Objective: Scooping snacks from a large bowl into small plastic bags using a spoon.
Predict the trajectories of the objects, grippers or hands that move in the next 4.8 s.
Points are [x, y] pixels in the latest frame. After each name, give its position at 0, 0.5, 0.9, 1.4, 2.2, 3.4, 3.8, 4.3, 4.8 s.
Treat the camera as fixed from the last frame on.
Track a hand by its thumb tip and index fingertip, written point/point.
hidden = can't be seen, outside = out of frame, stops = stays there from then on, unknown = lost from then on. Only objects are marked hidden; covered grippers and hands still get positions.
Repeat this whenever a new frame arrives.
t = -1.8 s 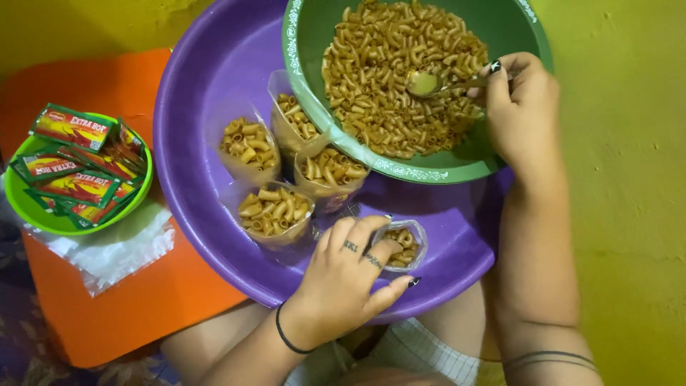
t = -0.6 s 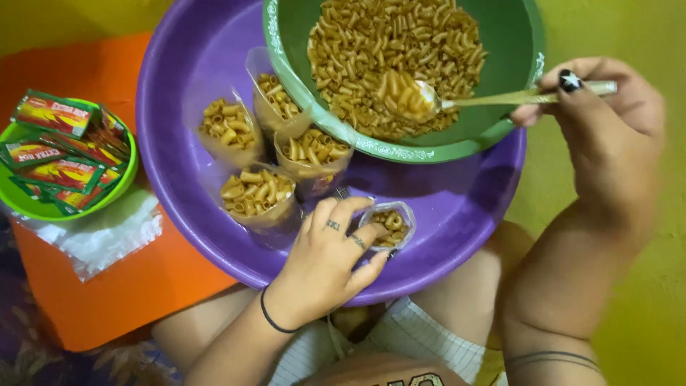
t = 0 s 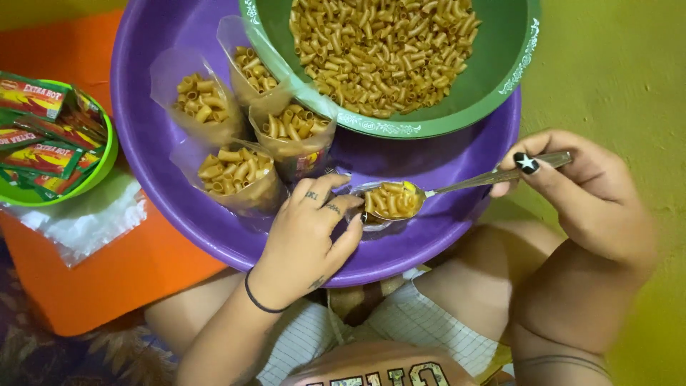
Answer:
metal spoon: [469, 183] [436, 188] [416, 186] [411, 200] [427, 202] [409, 202] [420, 205] [423, 203] [410, 203]
small clear plastic snack bag: [383, 208] [374, 207] [372, 203] [369, 191] [369, 196] [364, 194] [363, 196] [359, 196] [356, 198]
left hand: [358, 223]/[358, 199] [357, 230]/[361, 195] [358, 233]/[359, 184] [359, 232]/[353, 175] [354, 224]/[352, 208] [359, 229]/[346, 177] [361, 229]/[349, 177] [360, 230]/[345, 175] [358, 230]/[340, 174]
right hand: [531, 168]/[508, 158] [474, 180]/[459, 171] [444, 189]/[426, 171] [433, 224]/[411, 203] [446, 218]/[435, 212] [427, 216]/[415, 211] [442, 218]/[431, 216] [439, 220]/[428, 213] [425, 216]/[412, 211]

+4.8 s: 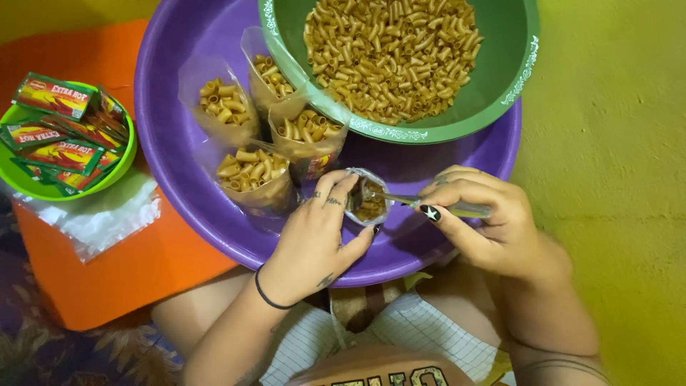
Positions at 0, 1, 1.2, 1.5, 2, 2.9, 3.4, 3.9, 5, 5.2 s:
metal spoon: [420, 203] [437, 196] [447, 199] [447, 197] [432, 202] [429, 207] [433, 199] [446, 198] [442, 220] [440, 228]
small clear plastic snack bag: [366, 198] [370, 188] [371, 189] [368, 191] [364, 193] [367, 200] [367, 199] [381, 204] [380, 209] [377, 208]
left hand: [367, 230]/[351, 175] [357, 214]/[355, 195] [361, 216]/[359, 194] [359, 217]/[361, 203] [366, 222]/[369, 204] [367, 228]/[369, 210] [359, 227]/[358, 211] [361, 225]/[362, 211] [371, 236]/[368, 194] [371, 238]/[364, 183]
right hand: [434, 215]/[422, 210] [453, 213]/[443, 204] [465, 213]/[456, 208] [468, 215]/[457, 208] [451, 216]/[440, 211] [444, 218]/[433, 214] [453, 213]/[441, 207] [470, 214]/[458, 207] [457, 231]/[449, 230] [457, 241]/[448, 241]

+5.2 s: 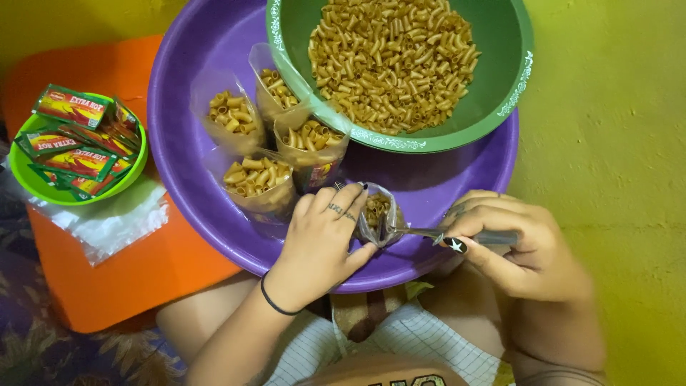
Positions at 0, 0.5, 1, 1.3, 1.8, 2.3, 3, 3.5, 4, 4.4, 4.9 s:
metal spoon: [439, 234] [434, 231] [438, 225] [430, 225] [444, 212] [446, 212] [433, 210] [432, 198] [433, 199] [434, 199] [427, 203]
small clear plastic snack bag: [378, 214] [380, 216] [378, 210] [376, 205] [380, 201] [374, 207] [378, 205] [368, 202] [373, 205] [374, 203] [371, 197]
left hand: [373, 244]/[366, 190] [381, 264]/[369, 207] [376, 245]/[366, 201] [380, 248]/[365, 189] [371, 234]/[361, 204] [361, 233]/[358, 213] [373, 234]/[366, 211] [366, 236]/[369, 220] [362, 233]/[362, 215] [359, 227]/[359, 213] [360, 220]/[358, 213]
right hand: [456, 246]/[448, 246] [452, 246]/[443, 243] [452, 240]/[443, 237] [447, 238]/[437, 234] [465, 229]/[454, 223] [470, 231]/[459, 224] [453, 224]/[441, 217] [452, 214]/[443, 206] [453, 213]/[444, 204] [454, 211]/[445, 205] [439, 206]/[437, 211]

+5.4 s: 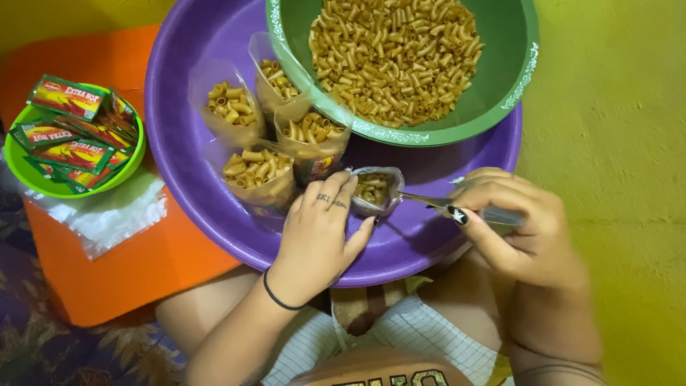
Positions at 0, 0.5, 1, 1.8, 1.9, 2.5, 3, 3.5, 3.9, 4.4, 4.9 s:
metal spoon: [443, 204] [425, 204] [438, 201] [443, 203] [434, 207] [450, 200] [451, 200] [440, 200] [452, 198] [458, 55] [419, 66]
left hand: [370, 221]/[353, 175] [375, 226]/[349, 171] [362, 214]/[359, 202] [367, 224]/[362, 202] [368, 225]/[366, 208] [360, 213]/[359, 200] [364, 215]/[358, 198] [370, 218]/[361, 193] [375, 221]/[364, 199] [378, 228]/[367, 183] [379, 232]/[366, 194]
right hand: [463, 219]/[451, 214] [446, 217]/[434, 213] [460, 218]/[447, 211] [464, 219]/[455, 212] [455, 220]/[447, 217] [473, 216]/[462, 211] [473, 217]/[465, 210] [460, 217]/[452, 209] [480, 216]/[465, 202] [509, 56]/[508, 40] [456, 58]/[450, 47]

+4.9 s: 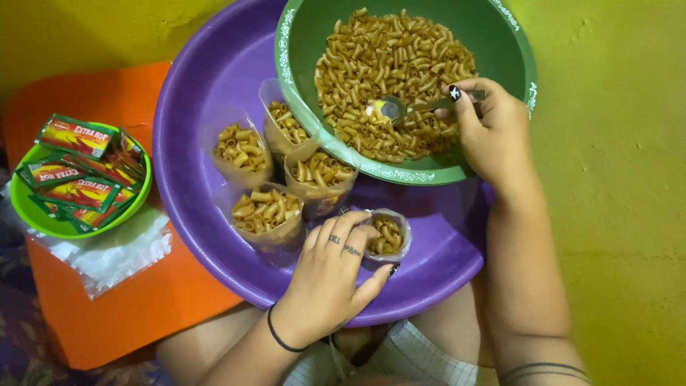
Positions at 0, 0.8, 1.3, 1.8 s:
metal spoon: [424, 106] [439, 113] [506, 177] [450, 228]
right hand: [460, 100]/[454, 90] [487, 89]/[480, 88] [565, 158]/[562, 147] [492, 236]/[479, 219]

